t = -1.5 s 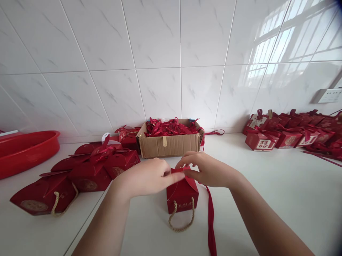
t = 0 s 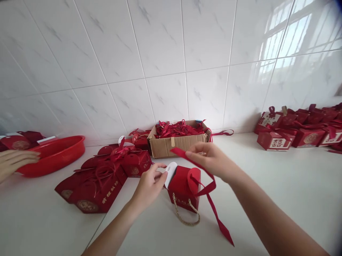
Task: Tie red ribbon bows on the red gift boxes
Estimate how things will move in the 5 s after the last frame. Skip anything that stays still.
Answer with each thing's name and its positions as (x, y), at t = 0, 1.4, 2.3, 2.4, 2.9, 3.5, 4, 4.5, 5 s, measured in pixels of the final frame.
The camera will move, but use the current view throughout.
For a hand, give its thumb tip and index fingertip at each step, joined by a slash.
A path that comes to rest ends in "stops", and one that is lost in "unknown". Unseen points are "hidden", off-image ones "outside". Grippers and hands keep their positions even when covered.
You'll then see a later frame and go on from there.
red gift box with gold rope handle: (184, 188) (183, 192) (185, 187) (185, 187) (182, 188) (179, 188) (175, 195) (177, 199) (177, 204)
long red satin ribbon: (209, 188) (204, 197) (164, 164) (162, 164) (172, 171) (170, 172) (162, 169) (165, 160) (171, 146)
left hand: (169, 172)/(168, 169) (166, 171)/(167, 174) (103, 121)/(108, 129) (104, 122)/(107, 131) (139, 139)/(137, 150) (121, 133)/(122, 140) (135, 120)/(138, 123) (160, 110)/(160, 118) (174, 109)/(174, 118)
right hand: (188, 153)/(192, 161) (175, 173)/(178, 180) (206, 188)/(208, 186) (206, 185)/(208, 185) (220, 162)/(226, 170) (222, 140)/(217, 144) (209, 129)/(192, 134) (196, 139)/(190, 133) (179, 128)/(176, 132)

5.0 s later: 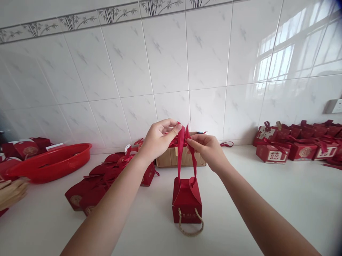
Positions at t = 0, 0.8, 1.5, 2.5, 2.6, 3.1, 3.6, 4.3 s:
red gift box with gold rope handle: (187, 201) (186, 203) (187, 201) (187, 202) (187, 201) (188, 201) (187, 194) (190, 194)
long red satin ribbon: (181, 153) (193, 158) (191, 154) (188, 154) (188, 154) (187, 165) (187, 184) (189, 184)
left hand: (185, 124)/(183, 130) (189, 149)/(190, 145) (193, 140)/(195, 142) (185, 148)/(188, 142) (182, 148)/(185, 142) (157, 154)/(158, 152) (137, 187)/(139, 184) (163, 182)/(164, 179)
right hand: (187, 138)/(185, 142) (188, 138)/(187, 144) (197, 147)/(190, 152) (196, 150)/(187, 152) (196, 151)/(188, 153) (218, 168)/(212, 171) (235, 190)/(235, 197) (221, 173)/(214, 175)

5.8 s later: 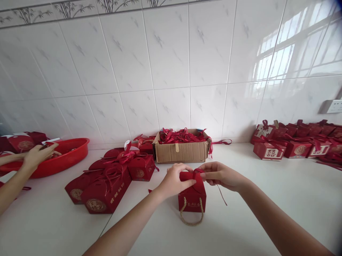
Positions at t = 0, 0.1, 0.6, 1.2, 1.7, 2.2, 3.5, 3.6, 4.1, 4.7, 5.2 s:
long red satin ribbon: (196, 174) (196, 173) (204, 177) (195, 169) (194, 168) (193, 168) (188, 174) stops
left hand: (195, 180)/(193, 174) (199, 178)/(196, 175) (202, 183)/(197, 182) (197, 176)/(197, 175) (195, 172)/(196, 166) (194, 172)/(196, 164) (191, 169)/(189, 169) (189, 167)/(186, 167) (186, 178)/(178, 181) (182, 169)/(181, 175) (189, 163)/(190, 162)
right hand: (201, 175)/(199, 177) (200, 174)/(199, 178) (202, 168)/(217, 173) (203, 162)/(201, 163) (199, 170)/(195, 166) (208, 161)/(202, 162) (192, 174)/(188, 176) (192, 173)/(189, 177) (194, 173)/(193, 179) (193, 173)/(192, 180) (188, 175)/(195, 189)

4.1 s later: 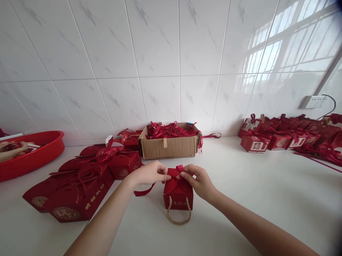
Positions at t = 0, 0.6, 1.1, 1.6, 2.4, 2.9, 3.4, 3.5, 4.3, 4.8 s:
red gift box with gold rope handle: (178, 191) (181, 193) (180, 199) (180, 201) (180, 200) (180, 198) (178, 196) (178, 195) (180, 208) (181, 207)
long red satin ribbon: (176, 174) (177, 172) (178, 173) (180, 178) (180, 175) (179, 175) (177, 175) (176, 175) (184, 189) (184, 189)
left hand: (173, 178)/(164, 181) (169, 169)/(167, 176) (176, 161)/(178, 160) (180, 176)/(179, 176) (180, 181)/(174, 181) (176, 177)/(175, 180) (176, 173)/(176, 173) (176, 173)/(174, 172) (175, 188)/(178, 188) (174, 187)/(178, 189)
right hand: (182, 172)/(180, 178) (180, 172)/(179, 180) (175, 175)/(183, 189) (178, 171)/(182, 189) (178, 173)/(183, 171) (180, 179)/(176, 181) (178, 175)/(179, 189) (177, 176)/(179, 188) (187, 194)/(180, 197) (185, 179)/(183, 176)

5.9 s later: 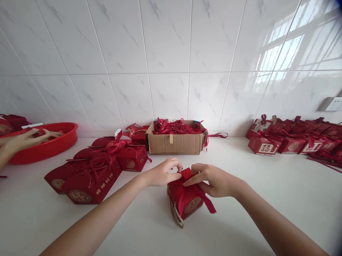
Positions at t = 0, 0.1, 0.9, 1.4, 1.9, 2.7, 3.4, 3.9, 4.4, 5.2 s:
long red satin ribbon: (186, 184) (186, 183) (190, 179) (193, 180) (192, 180) (182, 178) (182, 180) (182, 183) (189, 183) (190, 185)
left hand: (181, 175)/(182, 175) (183, 176)/(184, 177) (190, 173)/(179, 178) (193, 179)/(179, 180) (191, 180)/(175, 180) (187, 185)/(187, 177) (190, 182)/(185, 178) (189, 180)/(183, 177) (192, 179)/(183, 176) (192, 184)/(180, 177)
right hand: (202, 181)/(183, 189) (201, 182)/(183, 188) (200, 177)/(192, 179) (204, 178)/(198, 181) (207, 176)/(200, 179) (191, 189)/(188, 189) (191, 186)/(193, 196) (191, 196)/(187, 204) (198, 183)/(191, 178) (200, 173)/(198, 178)

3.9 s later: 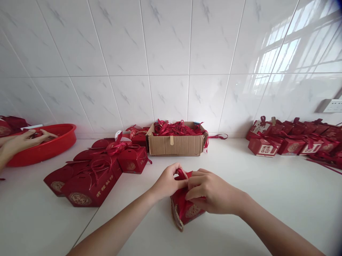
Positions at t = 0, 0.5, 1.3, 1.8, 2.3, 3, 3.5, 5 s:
red gift box with gold rope handle: (188, 203) (190, 202) (191, 202) (189, 202) (190, 203) (240, 136) stops
long red satin ribbon: (183, 185) (190, 186) (191, 188) (190, 186) (188, 186) (242, 129) stops
red gift box with red cord handle: (91, 185) (91, 185) (91, 185) (91, 185) (91, 185) (91, 185) (95, 185) (194, 204)
small red ribbon bow: (95, 168) (95, 168) (95, 168) (95, 168) (95, 168) (95, 168) (98, 165) (199, 190)
left hand: (190, 182)/(184, 179) (193, 181)/(184, 178) (193, 187)/(182, 179) (193, 187)/(181, 180) (180, 164)/(184, 178) (166, 150)/(172, 155) (106, 175)/(92, 158) (192, 193)/(195, 186)
right hand: (192, 199)/(189, 207) (199, 185)/(192, 180) (202, 175)/(199, 180) (200, 174)/(198, 179) (213, 227)/(193, 171) (234, 166)/(240, 162) (234, 168)/(238, 167) (228, 164)/(228, 161)

